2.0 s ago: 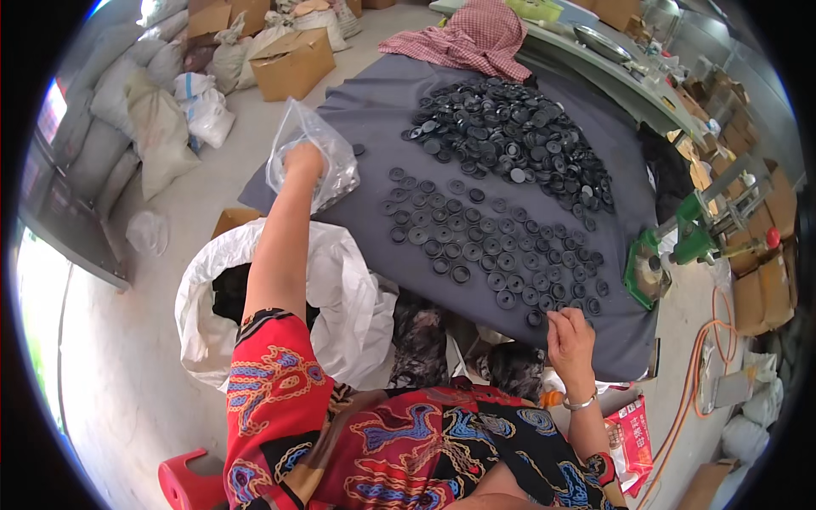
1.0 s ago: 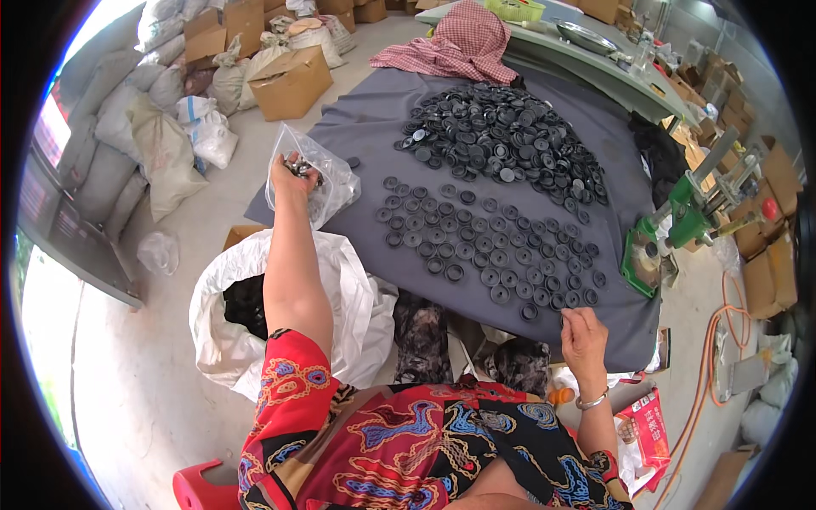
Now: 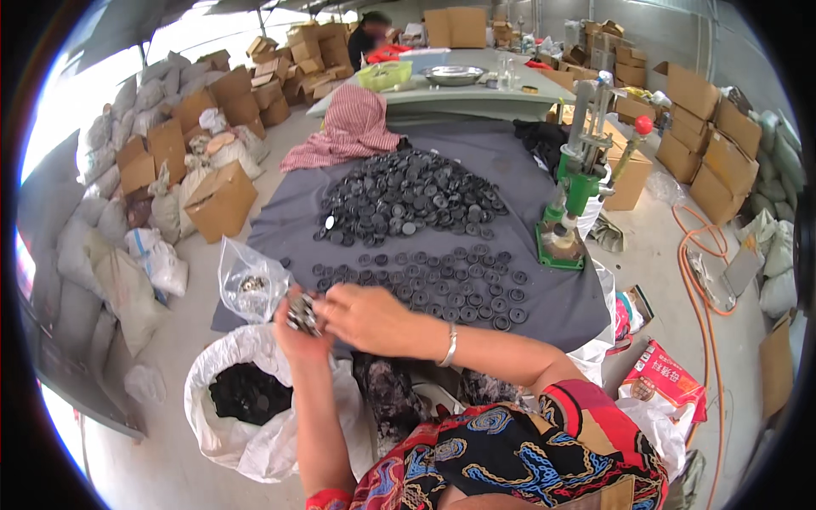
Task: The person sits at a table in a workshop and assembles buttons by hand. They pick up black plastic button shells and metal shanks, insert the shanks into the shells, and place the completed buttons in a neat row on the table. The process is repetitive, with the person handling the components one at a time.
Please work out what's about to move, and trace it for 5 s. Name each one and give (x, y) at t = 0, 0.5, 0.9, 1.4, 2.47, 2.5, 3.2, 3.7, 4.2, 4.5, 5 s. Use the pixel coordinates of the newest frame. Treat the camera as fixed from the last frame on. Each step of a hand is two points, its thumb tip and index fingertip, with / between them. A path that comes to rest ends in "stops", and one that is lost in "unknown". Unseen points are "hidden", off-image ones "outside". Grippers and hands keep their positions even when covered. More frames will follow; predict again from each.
handful of metal shanks: (303, 315) (349, 354) (364, 359) (364, 350) (396, 334) (389, 325) (292, 338) (286, 327) (289, 328) (291, 327) (296, 332)
round metal shank: hidden hidden hidden hidden hidden hidden (534, 294) (320, 287) (317, 298) (315, 300) hidden
left hand: (283, 300)/(295, 288) (340, 338)/(352, 330) (356, 343)/(366, 335) (352, 337)/(362, 331) (376, 312)/(384, 314) (369, 305)/(376, 306) (275, 326)/(283, 319) (269, 316)/(278, 309) (271, 318)/(281, 309) (272, 317)/(283, 309) (280, 315)/(288, 315)
right hand: (334, 325)/(328, 310) (368, 363)/(363, 353) (377, 367)/(374, 358) (376, 362)/(377, 351) (543, 295)/(543, 293) (555, 293)/(555, 291) (528, 301)/(527, 292) (320, 293)/(315, 286) (318, 300)/(315, 295) (316, 301)/(313, 295) (291, 320)/(292, 313)

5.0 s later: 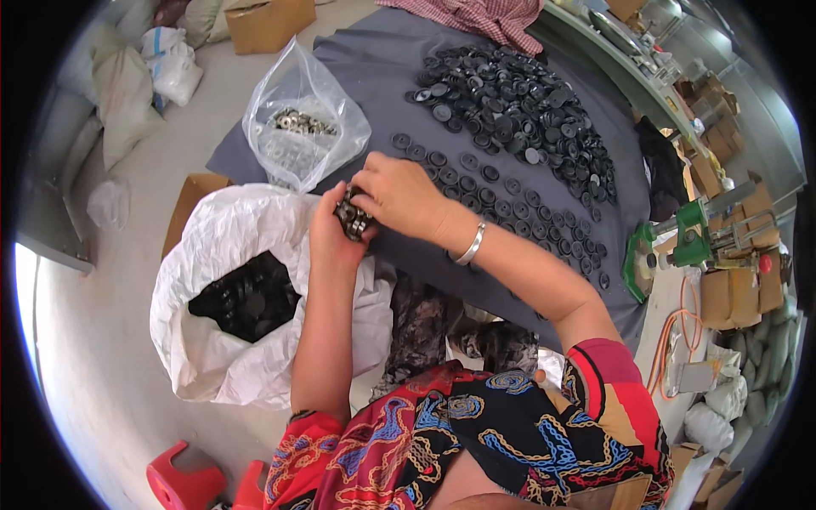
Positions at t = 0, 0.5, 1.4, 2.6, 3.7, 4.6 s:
handful of metal shanks: (353, 215) (343, 221) (354, 215) (362, 215) (373, 219) (365, 213)
black plastic button shell: (355, 106) (355, 106) (357, 103) hidden (381, 187) (396, 142)
round metal shank: hidden hidden hidden hidden (370, 188) (395, 141)
left hand: (340, 183)/(352, 188) (332, 185)/(345, 185) (335, 189)/(354, 190) (346, 182)/(359, 185) (358, 188)/(374, 190) (340, 188)/(370, 186)
right hand: (359, 200)/(362, 189) (346, 198)/(350, 190) (354, 114)/(354, 100) (364, 205)/(358, 186) (373, 197)/(368, 190) (401, 145)/(394, 136)

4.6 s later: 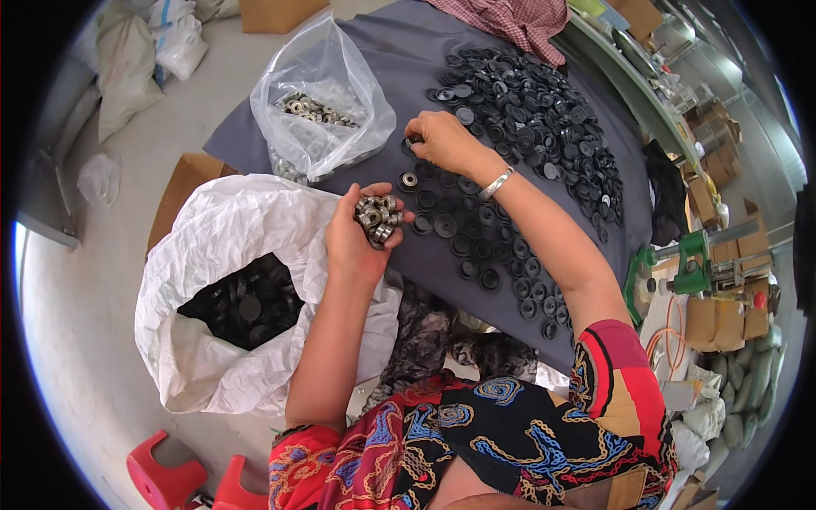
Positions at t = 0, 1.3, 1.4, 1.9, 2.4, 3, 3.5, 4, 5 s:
round metal shank: hidden (393, 180) (428, 156) (425, 166) stops
round metal shank: hidden hidden hidden hidden hidden (390, 187) (440, 151) (437, 152) hidden
right hand: (418, 145)/(411, 135) (403, 189)/(402, 174) (429, 168)/(429, 153) (430, 175)/(429, 165) (391, 224)/(394, 207) (394, 199)/(401, 187) (445, 159)/(441, 149) (442, 159)/(439, 147) (436, 161)/(434, 146)

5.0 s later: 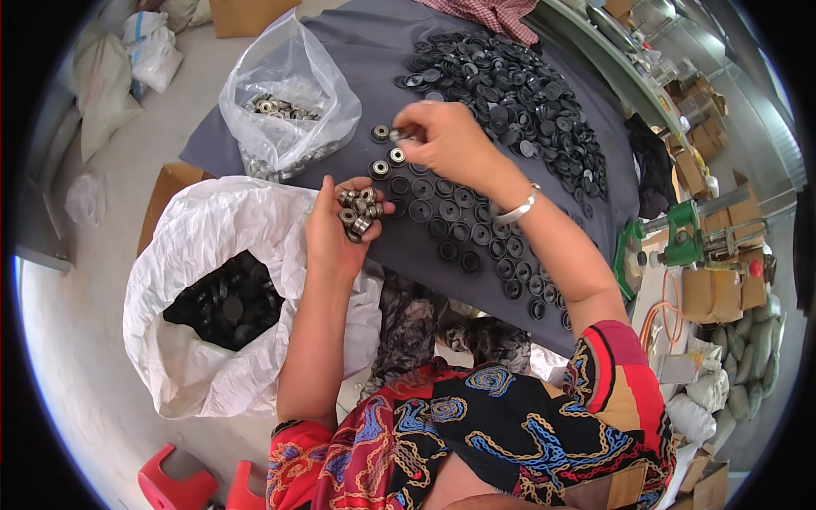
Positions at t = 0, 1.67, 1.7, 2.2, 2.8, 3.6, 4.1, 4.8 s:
handful of metal shanks: (358, 212) (369, 218) (370, 221) (363, 212) (361, 212) (373, 220) (369, 223) (361, 215)
round metal shank: hidden (379, 188) (378, 189) (423, 186) stops
round metal shank: hidden hidden hidden hidden hidden (377, 200) (387, 181) (442, 163)
left hand: (327, 178)/(366, 181) (364, 185)/(372, 180) (365, 186)/(373, 180) (348, 179)/(365, 176) (338, 178)/(369, 177) (364, 181)/(378, 190) (354, 178)/(372, 190) (341, 178)/(369, 183)
right hand: (402, 146)/(400, 131) (386, 198)/(389, 187) (385, 199)/(389, 187) (434, 208)/(433, 197) (424, 215)/(423, 201) (380, 195)/(385, 190) (394, 187)/(396, 171) (448, 171)/(443, 158)

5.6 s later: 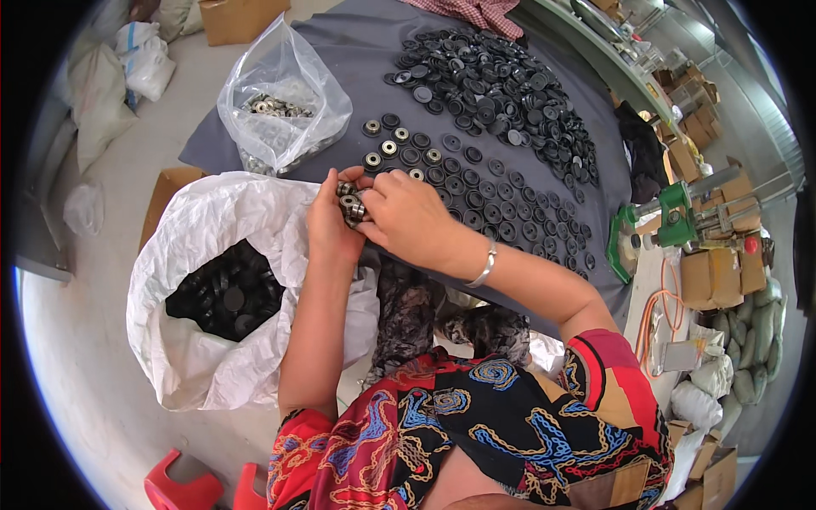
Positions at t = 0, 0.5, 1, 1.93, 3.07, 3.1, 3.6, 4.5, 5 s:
handful of metal shanks: (351, 204) (349, 203) (352, 204) (355, 201) (356, 204) (356, 204) (356, 202) (357, 202) (378, 253)
round metal shank: hidden (375, 188) (452, 140) stops
left hand: (331, 172)/(358, 170) (332, 174)/(353, 172) (335, 173)/(355, 172) (331, 172)/(357, 171) (342, 174)/(362, 171) (343, 174)/(363, 171) (337, 172)/(363, 171) (334, 174)/(364, 173) (361, 232)/(390, 223)
right hand: (368, 222)/(373, 210) (381, 201)/(379, 183) (453, 149)/(451, 138) (436, 152)/(446, 141) (378, 204)/(380, 194) (380, 203)/(382, 193) (453, 192)/(451, 179) (429, 208)/(430, 193) (389, 285)/(397, 268)

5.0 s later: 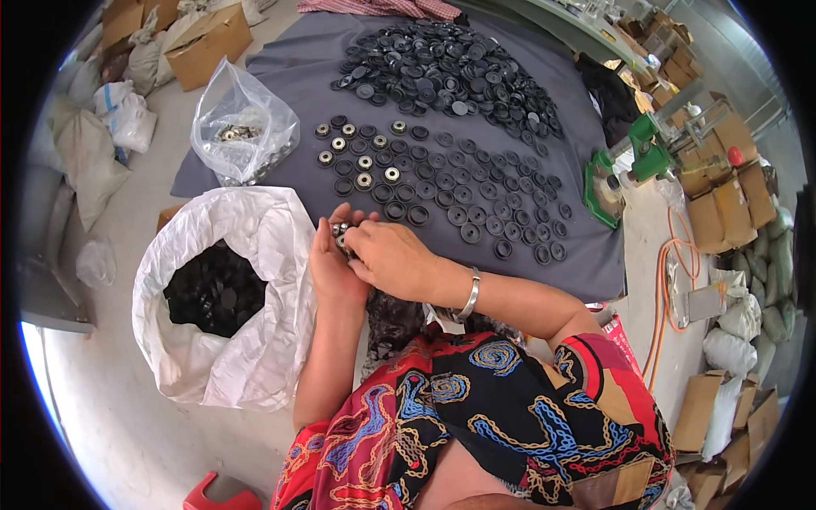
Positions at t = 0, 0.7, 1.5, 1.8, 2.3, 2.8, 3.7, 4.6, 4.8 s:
handful of metal shanks: (342, 237) (380, 267) (374, 255) (378, 258) (393, 266) (392, 263) (392, 257) (387, 254) (387, 250)
round metal shank: hidden hidden hidden hidden (400, 257) (416, 214) (437, 157) stops
left hand: (323, 221)/(347, 208) (370, 240)/(383, 240) (351, 233)/(377, 228) (358, 236)/(382, 227) (378, 240)/(396, 233) (402, 238)/(411, 250) (369, 228)/(399, 226) (361, 232)/(388, 222) (364, 229)/(385, 220)
right hand: (353, 263)/(358, 247) (414, 162)/(412, 151) (408, 164)/(404, 155) (399, 270)/(394, 258) (409, 267)/(406, 251) (417, 254)/(409, 240) (443, 164)/(439, 155) (416, 267)/(411, 258) (412, 266)/(405, 255)

